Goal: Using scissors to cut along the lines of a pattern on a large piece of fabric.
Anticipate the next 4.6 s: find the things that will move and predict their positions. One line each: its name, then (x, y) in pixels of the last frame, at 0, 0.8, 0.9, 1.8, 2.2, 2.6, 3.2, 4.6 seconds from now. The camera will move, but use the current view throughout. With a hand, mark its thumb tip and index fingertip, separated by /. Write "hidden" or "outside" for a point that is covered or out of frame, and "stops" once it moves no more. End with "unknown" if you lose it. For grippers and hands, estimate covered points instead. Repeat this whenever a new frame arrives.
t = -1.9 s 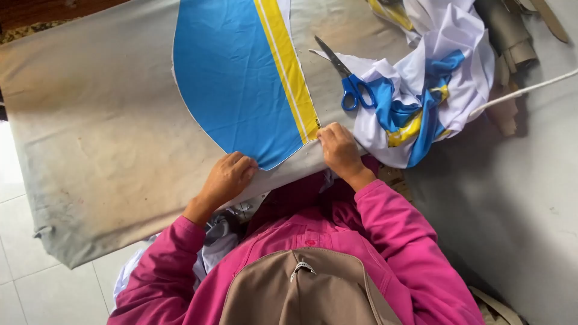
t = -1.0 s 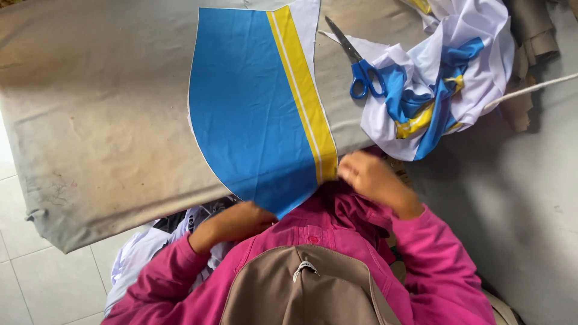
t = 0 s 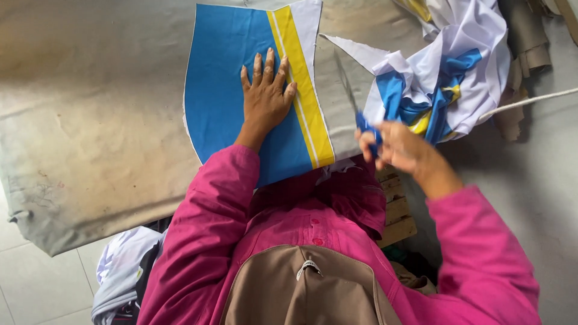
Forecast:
blue-handled scissors: (358, 116) (340, 161) (339, 160) (337, 154) (331, 139) (328, 134) (327, 130) (318, 108)
left hand: (294, 85)/(286, 57) (292, 77)/(283, 51) (292, 78)/(283, 52) (291, 77)/(284, 51) (288, 66)/(281, 41) stops
right hand: (367, 139)/(357, 137) (342, 180)/(341, 186) (339, 179)/(337, 186) (329, 173)/(338, 181) (325, 161)/(338, 171) (324, 158)/(333, 168) (322, 153)/(330, 164) (319, 131)/(324, 143)

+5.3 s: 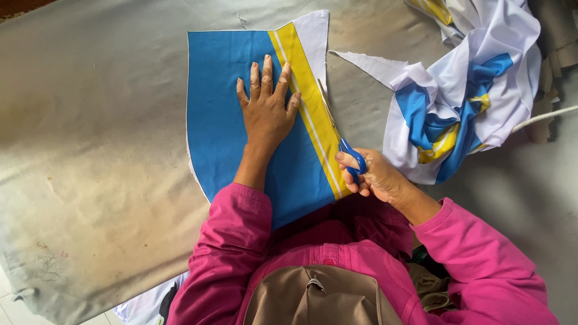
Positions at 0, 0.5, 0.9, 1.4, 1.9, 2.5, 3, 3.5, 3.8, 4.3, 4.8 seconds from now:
blue-handled scissors: (339, 135) (337, 133) (334, 125) (331, 115) (330, 109) (326, 99) (325, 96) (321, 89) (320, 81) (318, 75) (316, 70)
right hand: (337, 154)/(342, 166) (336, 152)/(342, 163) (332, 143)/(339, 155) (328, 130)/(334, 146) (327, 122)/(333, 140) (323, 111)/(328, 129) (319, 111)/(327, 126) (315, 104)/(325, 120) (316, 94)/(321, 113) (315, 89)/(320, 107) (311, 82)/(320, 99)

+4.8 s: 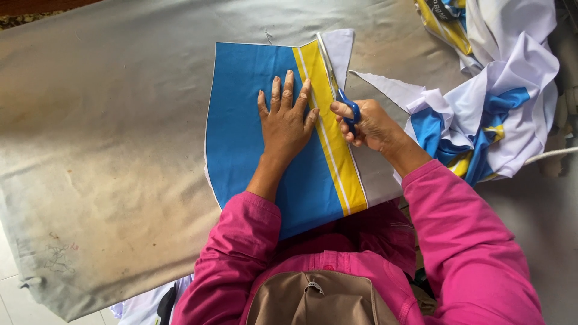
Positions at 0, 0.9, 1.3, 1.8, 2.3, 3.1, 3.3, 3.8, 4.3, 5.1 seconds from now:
blue-handled scissors: (337, 88) (395, 106) (387, 101) (392, 90) (390, 100) (426, 253) (420, 247) (430, 245) (424, 255) (424, 255)
blue fabric panel with yellow stripe: (282, 134) (251, 170) outside hidden hidden hidden hidden hidden hidden hidden
large white fabric with blue and yellow pattern: (477, 126) (477, 126) (477, 126) (477, 126) (477, 126) (469, 148) (475, 140) (459, 133) (404, 120) (302, 97)
left hand: (317, 108)/(309, 80) (185, 211)/(177, 204) outside unknown
right hand: (331, 101)/(337, 117) (388, 125)/(395, 115) (389, 119)/(393, 109) (387, 110)/(395, 100) (391, 111)/(377, 116) (421, 269)/(420, 263) (415, 264)/(419, 260) (433, 240)/(428, 234) (432, 201)/(437, 190) (403, 121)/(396, 121)

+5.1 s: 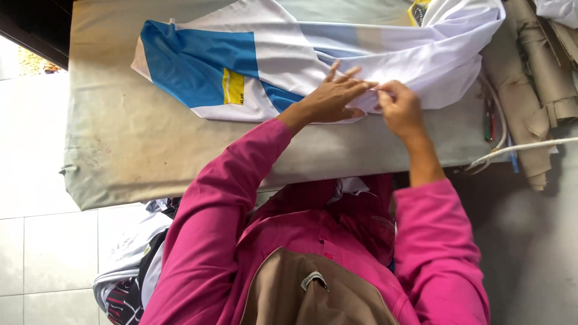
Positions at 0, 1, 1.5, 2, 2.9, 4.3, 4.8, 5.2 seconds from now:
large white fabric with blue and yellow pattern: (307, 68) (311, 85) (313, 37) (333, 54) (360, 107) (321, 54) (310, 57) (317, 55)
left hand: (363, 116)/(378, 84) (146, 142)/(152, 138) (22, 117)/(8, 80) outside (273, 60)/(258, 42) (240, 152)/(236, 154) (220, 152)/(207, 154) (292, 155)/(290, 150)
right hand: (384, 94)/(378, 93) (442, 64)/(465, 55) (477, 25)/(480, 11) outside (425, 57)/(446, 49) (434, 53)/(443, 49) (415, 97)/(432, 79) (424, 96)/(431, 76)

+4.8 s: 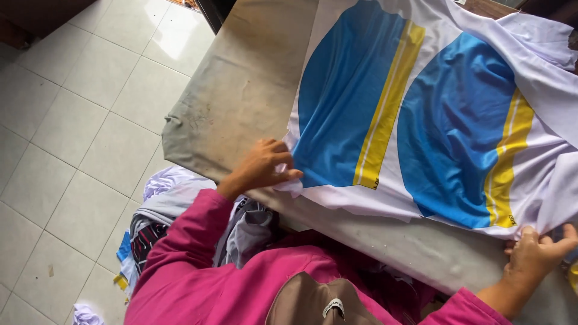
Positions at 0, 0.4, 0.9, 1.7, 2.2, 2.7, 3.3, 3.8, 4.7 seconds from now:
large white fabric with blue and yellow pattern: (433, 126) (441, 129) (448, 155) (444, 157) (446, 162) (421, 169) (412, 170) (409, 168) (402, 174)
left hand: (303, 178)/(290, 172) (365, 217)/(367, 212) (357, 220)/(354, 217) (322, 210)/(319, 188) (314, 203)/(315, 199) (284, 219)/(286, 214) (309, 95)/(304, 95) (302, 88)/(295, 89) (376, 233)/(394, 230)
right hand: (528, 232)/(562, 226) (541, 238)/(565, 226) (573, 258)/outside (489, 231)/(498, 247) (455, 232)/(471, 227) (420, 247)/(420, 247) (478, 241)/(484, 251) (438, 247)/(443, 256) (450, 241)/(460, 247)

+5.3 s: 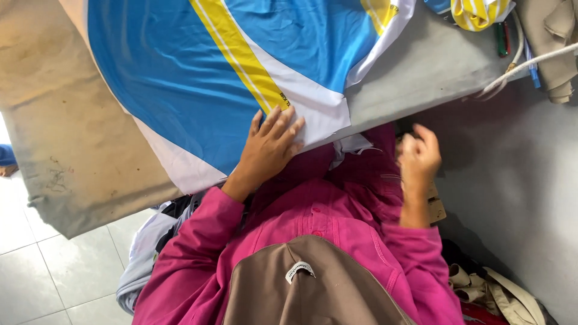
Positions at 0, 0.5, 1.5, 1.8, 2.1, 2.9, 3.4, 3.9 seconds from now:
blue-handled scissors: hidden (415, 196) (416, 215) (444, 206) (354, 192) (341, 177) (337, 171) (337, 171)
left hand: (303, 141)/(303, 119) (304, 123)/(301, 123) (317, 168)/(324, 150) (335, 153)/(344, 134) (275, 99)/(267, 73) (240, 33)/(230, 13) (202, 27)/(190, 6) (201, 25)/(189, 7)
right hand: (405, 139)/(412, 128) (404, 208)/(412, 205) (415, 225)/(415, 226) (424, 226)/(419, 220) (357, 224)/(356, 216) (345, 203)/(344, 206) (339, 198)/(344, 202) (339, 198)/(346, 202)

